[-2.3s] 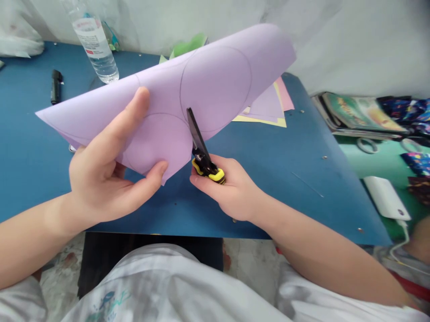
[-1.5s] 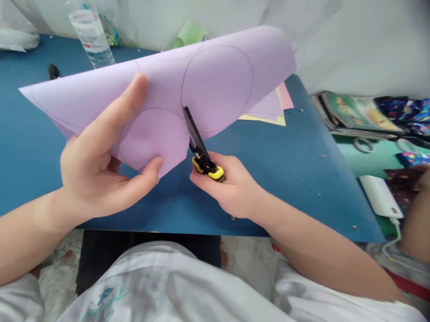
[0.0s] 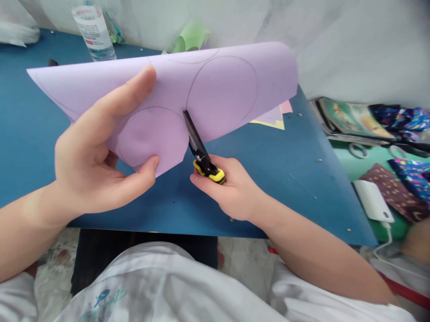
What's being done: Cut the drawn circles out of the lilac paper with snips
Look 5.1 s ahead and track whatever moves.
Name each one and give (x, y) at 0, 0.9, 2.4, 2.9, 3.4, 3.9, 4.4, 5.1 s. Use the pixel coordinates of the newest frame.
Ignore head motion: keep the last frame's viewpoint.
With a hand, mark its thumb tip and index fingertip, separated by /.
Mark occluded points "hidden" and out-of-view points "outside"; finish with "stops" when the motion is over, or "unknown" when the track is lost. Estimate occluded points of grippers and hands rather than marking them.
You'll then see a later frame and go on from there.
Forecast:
lilac paper with drawn circles: (171, 98) (170, 106) (171, 114) (168, 120) (171, 116) (168, 108) (165, 107) (164, 104)
left hand: (156, 158)/(155, 69) (170, 166)/(146, 39) (163, 164)/(162, 71) unknown
right hand: (190, 176)/(209, 181) (191, 181)/(209, 184) (191, 179)/(209, 186) (192, 182)/(211, 187) (190, 180)/(210, 187) (186, 183)/(205, 188) (184, 183)/(202, 187) (184, 182)/(201, 188)

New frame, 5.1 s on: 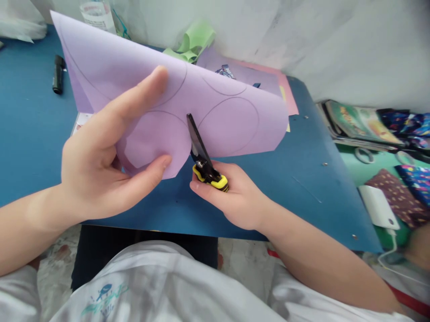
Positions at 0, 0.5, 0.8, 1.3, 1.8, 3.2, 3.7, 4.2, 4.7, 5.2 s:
lilac paper with drawn circles: (172, 104) (171, 104) (172, 106) (174, 108) (174, 107) (176, 108) (177, 110) (179, 112) stops
right hand: (187, 183)/(204, 189) (189, 184)/(205, 190) (190, 183)/(206, 191) (191, 185)/(210, 191) (191, 184)/(210, 191) (192, 184)/(215, 192) unknown

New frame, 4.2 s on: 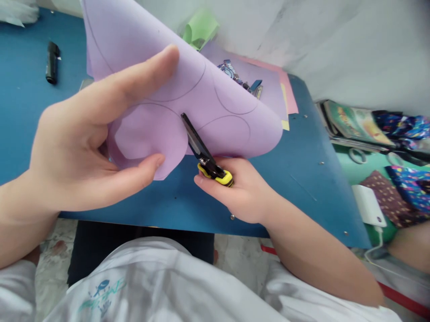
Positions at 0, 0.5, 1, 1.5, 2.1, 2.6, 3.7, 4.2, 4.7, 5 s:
lilac paper with drawn circles: (179, 95) (179, 96) (179, 96) (180, 101) (178, 100) (180, 103) (185, 114) (185, 119) (180, 117) (206, 90)
black and yellow snips: (205, 156) (205, 156) (204, 157) (204, 159) (204, 159) (204, 160) (203, 162) (204, 164) (214, 153) (221, 146)

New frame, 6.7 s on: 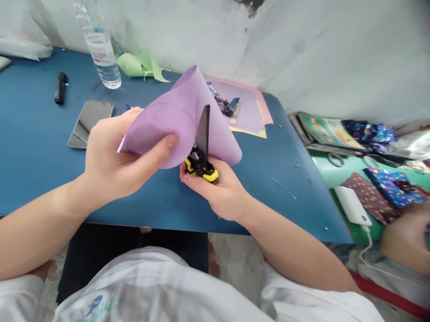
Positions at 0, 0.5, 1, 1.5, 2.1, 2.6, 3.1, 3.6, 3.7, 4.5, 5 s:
lilac paper with drawn circles: (184, 116) (192, 112) (190, 107) (194, 102) (196, 101) (205, 106) (202, 113) (196, 103) (193, 99) (175, 109) (173, 114)
left hand: (193, 148)/(137, 161) (181, 142)/(146, 160) (177, 145)/(143, 165) (175, 145)/(134, 172) (164, 139)/(130, 172) (163, 138)/(128, 172) (165, 139)/(130, 173) (165, 139)/(127, 173) (164, 139)/(128, 173) (159, 118)/(121, 164) (164, 125)/(130, 161)
right hand: (179, 179)/(186, 177) (180, 179)/(186, 177) (178, 179)/(184, 178) (176, 179)/(187, 177) (182, 177)/(191, 178) (186, 174)/(196, 178) (186, 175)/(200, 179) (187, 175)/(205, 179) (187, 175)/(206, 179) (185, 180)/(202, 182) (183, 179)/(194, 184)

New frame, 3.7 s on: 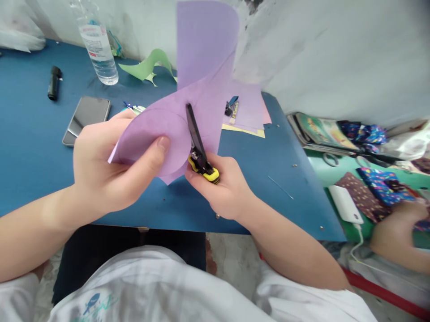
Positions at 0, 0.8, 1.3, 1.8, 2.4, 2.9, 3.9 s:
lilac paper with drawn circles: (191, 97) (172, 107) (170, 112) (171, 106) (176, 99) (172, 119) (172, 122)
left hand: (161, 138)/(123, 174) (155, 116)/(115, 164) (160, 123)/(125, 161) (159, 123)/(126, 160) (158, 127)/(129, 160) (221, 109)/(186, 67) (183, 141)/(184, 95)
right hand: (184, 175)/(204, 179) (183, 180)/(199, 183) (181, 179)/(192, 184) (182, 178)/(196, 183) (183, 178)/(196, 182) (179, 179)/(194, 185) (178, 181)/(188, 184)

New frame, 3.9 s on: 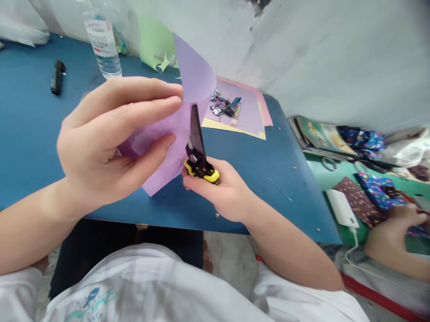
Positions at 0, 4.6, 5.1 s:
lilac paper with drawn circles: (180, 118) (219, 135) (218, 140)
left hand: (190, 138)/(194, 91) (184, 128)/(204, 127) (198, 128)/(197, 128)
right hand: (181, 179)/(190, 182) (184, 171)/(193, 176) (184, 170)/(198, 178)

